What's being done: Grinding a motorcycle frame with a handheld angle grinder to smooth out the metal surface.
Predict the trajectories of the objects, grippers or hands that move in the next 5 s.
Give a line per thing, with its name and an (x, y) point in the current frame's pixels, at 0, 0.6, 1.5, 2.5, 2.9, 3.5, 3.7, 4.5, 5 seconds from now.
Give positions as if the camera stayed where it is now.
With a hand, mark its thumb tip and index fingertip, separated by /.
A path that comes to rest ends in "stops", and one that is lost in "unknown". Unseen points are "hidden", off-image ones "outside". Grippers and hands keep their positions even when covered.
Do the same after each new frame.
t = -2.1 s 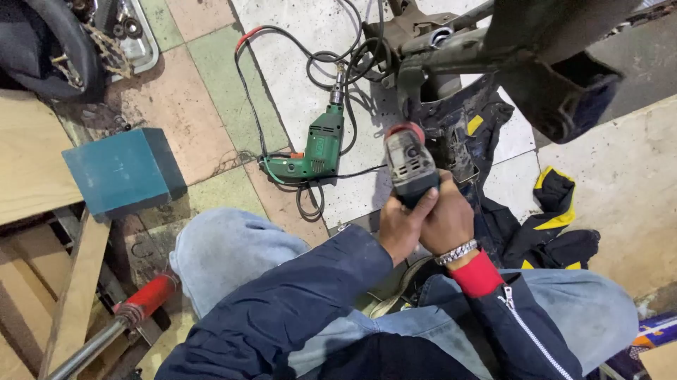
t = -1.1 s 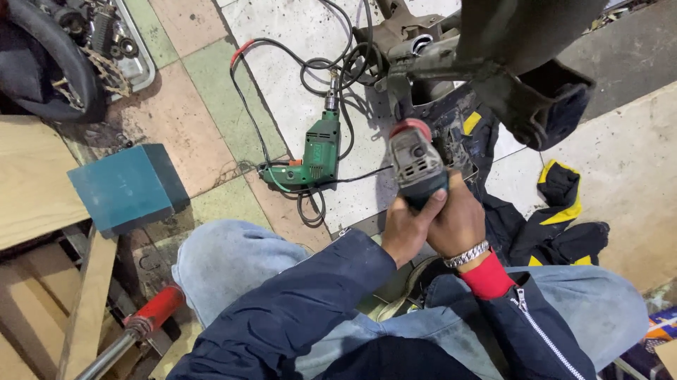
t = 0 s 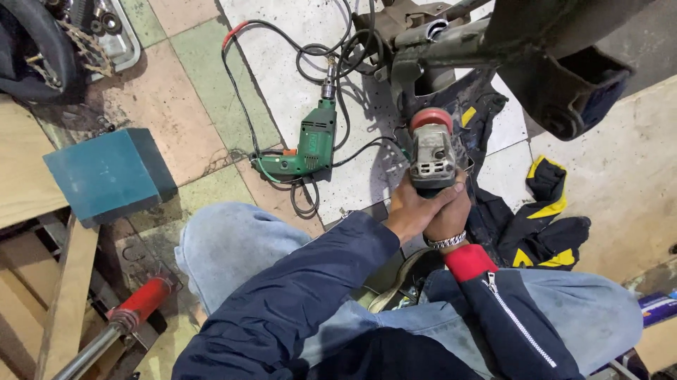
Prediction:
teal and silver angle grinder with red cup brush: (433, 177) (422, 179) (416, 196) (401, 201) (400, 203) (401, 201) (401, 199) (415, 206) (425, 191)
left hand: (463, 189)/(428, 170) (458, 192)/(426, 171) (438, 215)/(406, 194) (421, 215)/(399, 185) (420, 216)/(397, 187) (421, 216)/(394, 188) (422, 214)/(396, 183) (431, 216)/(407, 200) (446, 204)/(422, 190)
right hand: (422, 186)/(440, 167) (410, 188)/(429, 168) (419, 205)/(427, 193) (393, 208)/(393, 200) (389, 210)/(391, 200) (398, 208)/(392, 200) (391, 212)/(389, 201) (416, 212)/(410, 218) (421, 192)/(430, 192)

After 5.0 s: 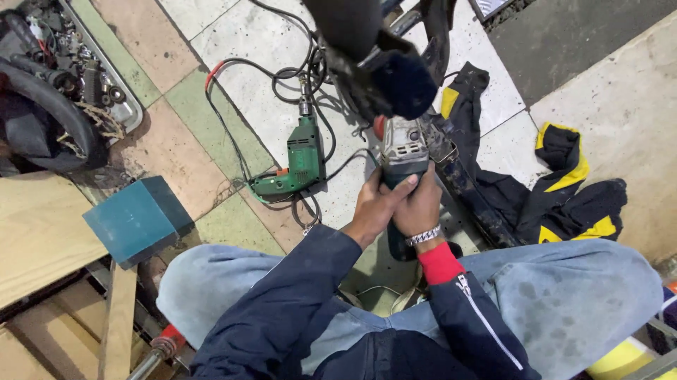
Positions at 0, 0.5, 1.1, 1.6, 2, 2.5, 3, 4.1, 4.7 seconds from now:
teal and silver angle grinder with red cup brush: (404, 169) (409, 159) (412, 149) (416, 144) (416, 143) (418, 142) (417, 147) (397, 173) (390, 179)
left hand: (423, 177)/(406, 169) (437, 167)/(403, 150) (431, 162)/(395, 139) (431, 160)/(387, 136) (430, 159)/(383, 135) (431, 162)/(382, 136) (430, 167)/(385, 140) (393, 176)/(385, 182) (377, 181)/(379, 191)
right hand: (399, 171)/(409, 169) (388, 172)/(418, 155) (422, 187)/(446, 172) (434, 200)/(457, 184) (435, 206)/(457, 189) (434, 205)/(455, 189) (402, 177)/(426, 159) (396, 189)/(417, 168) (402, 194)/(417, 179)

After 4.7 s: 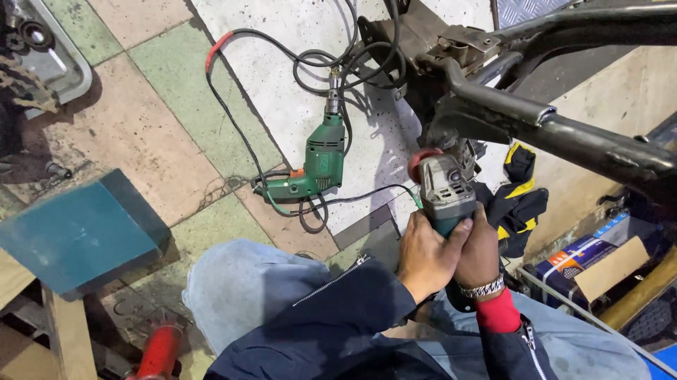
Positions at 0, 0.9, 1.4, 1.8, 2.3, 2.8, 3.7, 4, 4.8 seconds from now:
teal and silver angle grinder with red cup brush: (450, 211) (459, 218) (460, 215) (453, 214) (456, 210) (432, 200) (480, 176) (497, 153) (463, 157)
left hand: (468, 225)/(436, 221) (474, 228)/(445, 223) (476, 229)/(444, 223) (468, 227)/(438, 222) (470, 227)/(439, 220) (449, 208)/(422, 200) (528, 199)/(470, 183) (551, 174)/(481, 159) (517, 172)/(451, 165)
right hand: (459, 226)/(465, 209) (452, 232)/(468, 220) (455, 230)/(470, 215) (454, 228)/(464, 215) (452, 224)/(462, 213) (427, 211)/(438, 195) (463, 190)/(476, 171) (499, 156)/(492, 147) (449, 170)/(462, 148)

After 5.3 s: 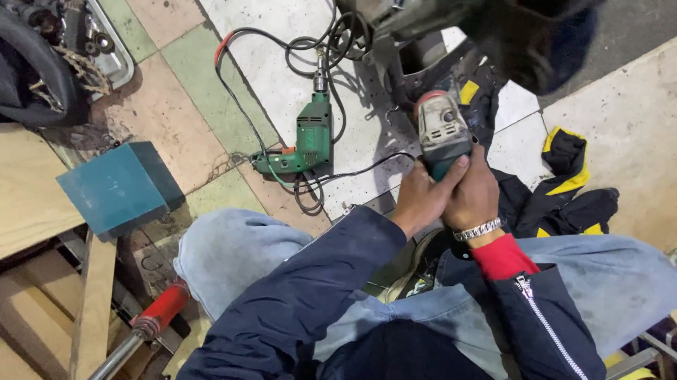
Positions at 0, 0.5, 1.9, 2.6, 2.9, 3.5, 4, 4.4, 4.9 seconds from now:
teal and silver angle grinder with red cup brush: (445, 154) (437, 163) (416, 179) (426, 171) (429, 170) (434, 160) stops
left hand: (472, 161)/(442, 170) (455, 166)/(423, 170) (426, 195)/(394, 184) (437, 183)/(408, 182) (440, 181)/(409, 180) (451, 167)/(420, 173) (451, 164)/(418, 170) (450, 165)/(415, 171) (450, 170)/(411, 166)
right hand: (443, 168)/(464, 148) (436, 168)/(448, 155) (400, 195)/(416, 188) (409, 178)/(428, 176) (419, 174)/(432, 171) (424, 168)/(450, 152) stops

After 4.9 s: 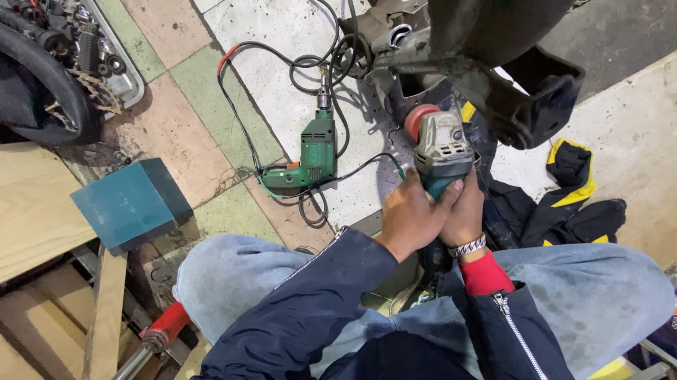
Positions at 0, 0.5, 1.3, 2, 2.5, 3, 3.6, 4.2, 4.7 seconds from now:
teal and silver angle grinder with red cup brush: (442, 173) (459, 160) (460, 170) (464, 161) (464, 161) (462, 163) (458, 162) (461, 159) (465, 153)
left hand: (459, 187)/(421, 181) (481, 173)/(443, 175) (476, 185)/(433, 168) (483, 179)/(438, 160) (481, 176)/(443, 161) (476, 182)/(440, 167) (473, 180)/(435, 168) (478, 180)/(438, 164) (486, 177)/(443, 160)
right hand: (431, 186)/(457, 162) (449, 175)/(476, 156) (471, 180)/(480, 155) (455, 169)/(482, 147) (453, 168)/(482, 145) (449, 173)/(483, 146) (452, 174)/(479, 150) (449, 173)/(482, 145) (458, 163)/(486, 139)

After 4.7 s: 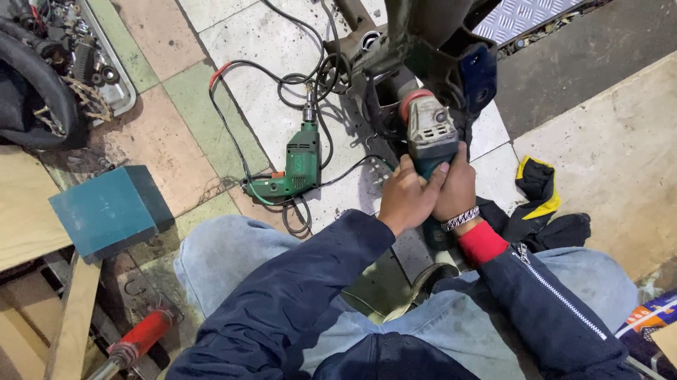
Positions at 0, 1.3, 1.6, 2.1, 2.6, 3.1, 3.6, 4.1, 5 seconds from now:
teal and silver angle grinder with red cup brush: (433, 155) (443, 142) (444, 144) (444, 144) (442, 145) (453, 124) (453, 125) (452, 128) (449, 131)
left hand: (449, 167)/(413, 161) (455, 157)/(426, 154) (454, 160)/(425, 157) (455, 161)/(424, 154) (452, 161)/(421, 155) (463, 146)/(436, 145) (460, 144)/(436, 146) (459, 148)/(432, 148) (457, 149)/(427, 147)
right hand: (427, 167)/(450, 146) (443, 153)/(462, 138) (447, 156)/(462, 144) (442, 155)/(464, 143) (449, 158)/(465, 146) (457, 135)/(471, 127) (445, 137)/(471, 124) (454, 138)/(468, 126) (461, 142)/(473, 131)

